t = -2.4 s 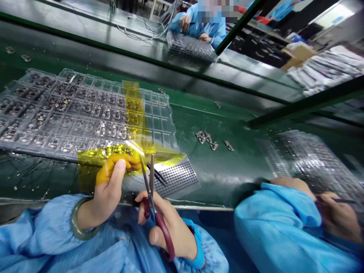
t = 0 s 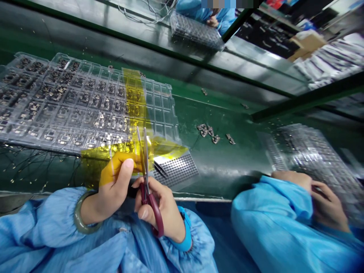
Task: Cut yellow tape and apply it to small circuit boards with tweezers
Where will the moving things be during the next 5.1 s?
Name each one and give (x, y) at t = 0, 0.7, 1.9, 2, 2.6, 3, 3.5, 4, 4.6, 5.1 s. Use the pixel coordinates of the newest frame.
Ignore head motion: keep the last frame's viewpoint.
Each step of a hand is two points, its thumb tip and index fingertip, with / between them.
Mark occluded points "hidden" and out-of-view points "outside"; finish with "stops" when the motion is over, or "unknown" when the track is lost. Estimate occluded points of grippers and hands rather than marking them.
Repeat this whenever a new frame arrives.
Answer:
red-handled scissors: (146, 182) (148, 180) (151, 179) (154, 180) (152, 192) (145, 189) stops
yellow tape sheet: (132, 155) (135, 155) (137, 158) (139, 158) (139, 149) (138, 149) stops
left hand: (128, 159)/(137, 164) (134, 166)/(140, 172) (137, 169)/(144, 175) (134, 171)/(145, 173) (128, 152)/(132, 155) (128, 155)/(132, 159) (127, 156)/(131, 159) (127, 156)/(131, 163) (127, 157)/(131, 163) (127, 156)/(131, 160)
right hand: (137, 218)/(132, 190) (141, 214)/(134, 190) (146, 209)/(142, 195) (147, 209)/(144, 197) (150, 234)/(135, 191) (139, 231)/(129, 187) (135, 229)/(127, 186) (136, 233)/(127, 189) (135, 234)/(127, 189) (135, 226)/(128, 191)

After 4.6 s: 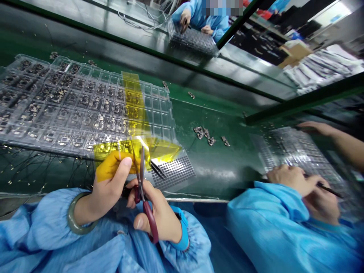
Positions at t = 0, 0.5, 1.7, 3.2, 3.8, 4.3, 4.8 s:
red-handled scissors: (142, 188) (142, 187) (142, 181) (146, 180) (157, 178) (147, 184) (143, 184)
yellow tape sheet: (135, 149) (135, 149) (136, 152) (140, 157) (149, 153) (147, 148) (144, 149)
left hand: (127, 158)/(130, 164) (126, 157)/(130, 161) (131, 161)/(135, 169) (138, 170)/(140, 184) (133, 160)/(135, 164) (131, 151)/(133, 152) (130, 153)/(134, 156)
right hand: (135, 232)/(126, 189) (134, 225)/(127, 191) (134, 211)/(130, 189) (138, 208)/(140, 201) (155, 210)/(139, 193) (143, 226)/(130, 183) (139, 224)/(128, 182)

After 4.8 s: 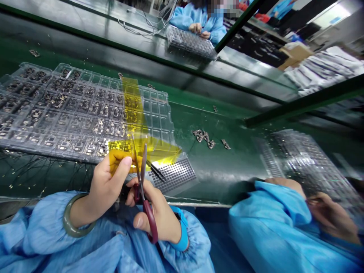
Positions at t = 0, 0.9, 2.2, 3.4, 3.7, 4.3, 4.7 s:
red-handled scissors: (141, 188) (140, 186) (140, 182) (143, 179) (144, 180) (138, 194) (135, 189)
left hand: (128, 157)/(132, 160) (126, 156)/(130, 157) (128, 165)/(130, 169) (128, 171)/(134, 171) (123, 171)/(134, 171) (118, 156)/(128, 160) (122, 158)/(123, 171)
right hand: (135, 228)/(126, 186) (133, 226)/(125, 187) (129, 214)/(125, 189) (132, 204)/(135, 197) (136, 208)/(137, 201) (130, 244)/(124, 192) (125, 235)/(122, 190)

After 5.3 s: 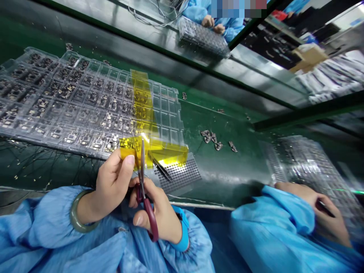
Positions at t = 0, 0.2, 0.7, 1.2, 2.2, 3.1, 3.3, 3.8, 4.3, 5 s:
red-handled scissors: (142, 187) (142, 184) (143, 181) (145, 178) (147, 175) (151, 176) (152, 179) (140, 193) (137, 188) (133, 186)
yellow tape sheet: (152, 151) (153, 151) (154, 151) (155, 152) (158, 155) (160, 156) (161, 156) (157, 153) (154, 153) (150, 153)
left hand: (132, 156)/(133, 167) (131, 154)/(132, 166) (135, 155)/(128, 172) (137, 160)/(137, 172) (141, 167)/(141, 179) (128, 165)/(136, 178) (133, 167)/(133, 181) (126, 155)/(128, 165) (127, 155)/(128, 169) (125, 153)/(126, 165)
right hand: (134, 227)/(128, 188) (130, 221)/(129, 191) (132, 215)/(130, 190) (136, 214)/(130, 188) (138, 209)/(137, 193) (141, 210)/(137, 190) (149, 221)/(137, 196) (131, 246)/(125, 189) (127, 238)/(122, 187) (117, 226)/(120, 182)

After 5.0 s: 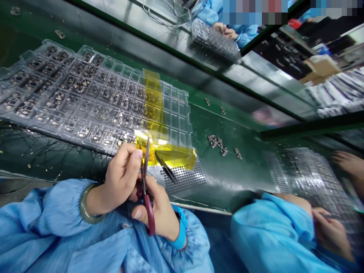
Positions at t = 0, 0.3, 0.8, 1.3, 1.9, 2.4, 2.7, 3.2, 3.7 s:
red-handled scissors: (143, 184) (144, 181) (147, 183) (146, 181) (148, 181) (148, 184) (152, 184) (152, 185) (155, 184)
yellow tape sheet: (163, 153) (162, 153) (165, 152) (164, 152) (167, 154) (171, 155) (174, 156) (175, 158) (175, 159)
left hand: (139, 152)/(139, 163) (138, 150)/(139, 162) (142, 156)/(141, 167) (141, 157)/(141, 166) (142, 161)/(142, 172) (142, 156)/(144, 168) (148, 161)/(149, 174) (148, 157)/(156, 166) (151, 160)/(155, 169)
right hand: (131, 222)/(128, 180) (134, 217)/(129, 182) (141, 222)/(130, 183) (134, 219)/(130, 185) (136, 215)/(132, 187) (138, 212)/(134, 185) (146, 213)/(139, 193) (141, 214)/(137, 189) (149, 214)/(146, 199)

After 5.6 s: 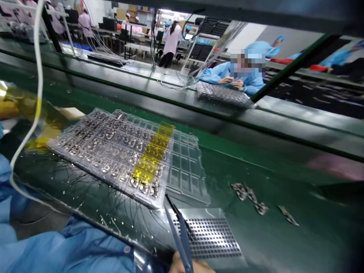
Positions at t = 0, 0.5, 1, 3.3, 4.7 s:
red-handled scissors: hidden hidden hidden (227, 216) (161, 226)
yellow tape strip: (154, 153) (154, 153) (154, 150) (107, 154) (105, 175)

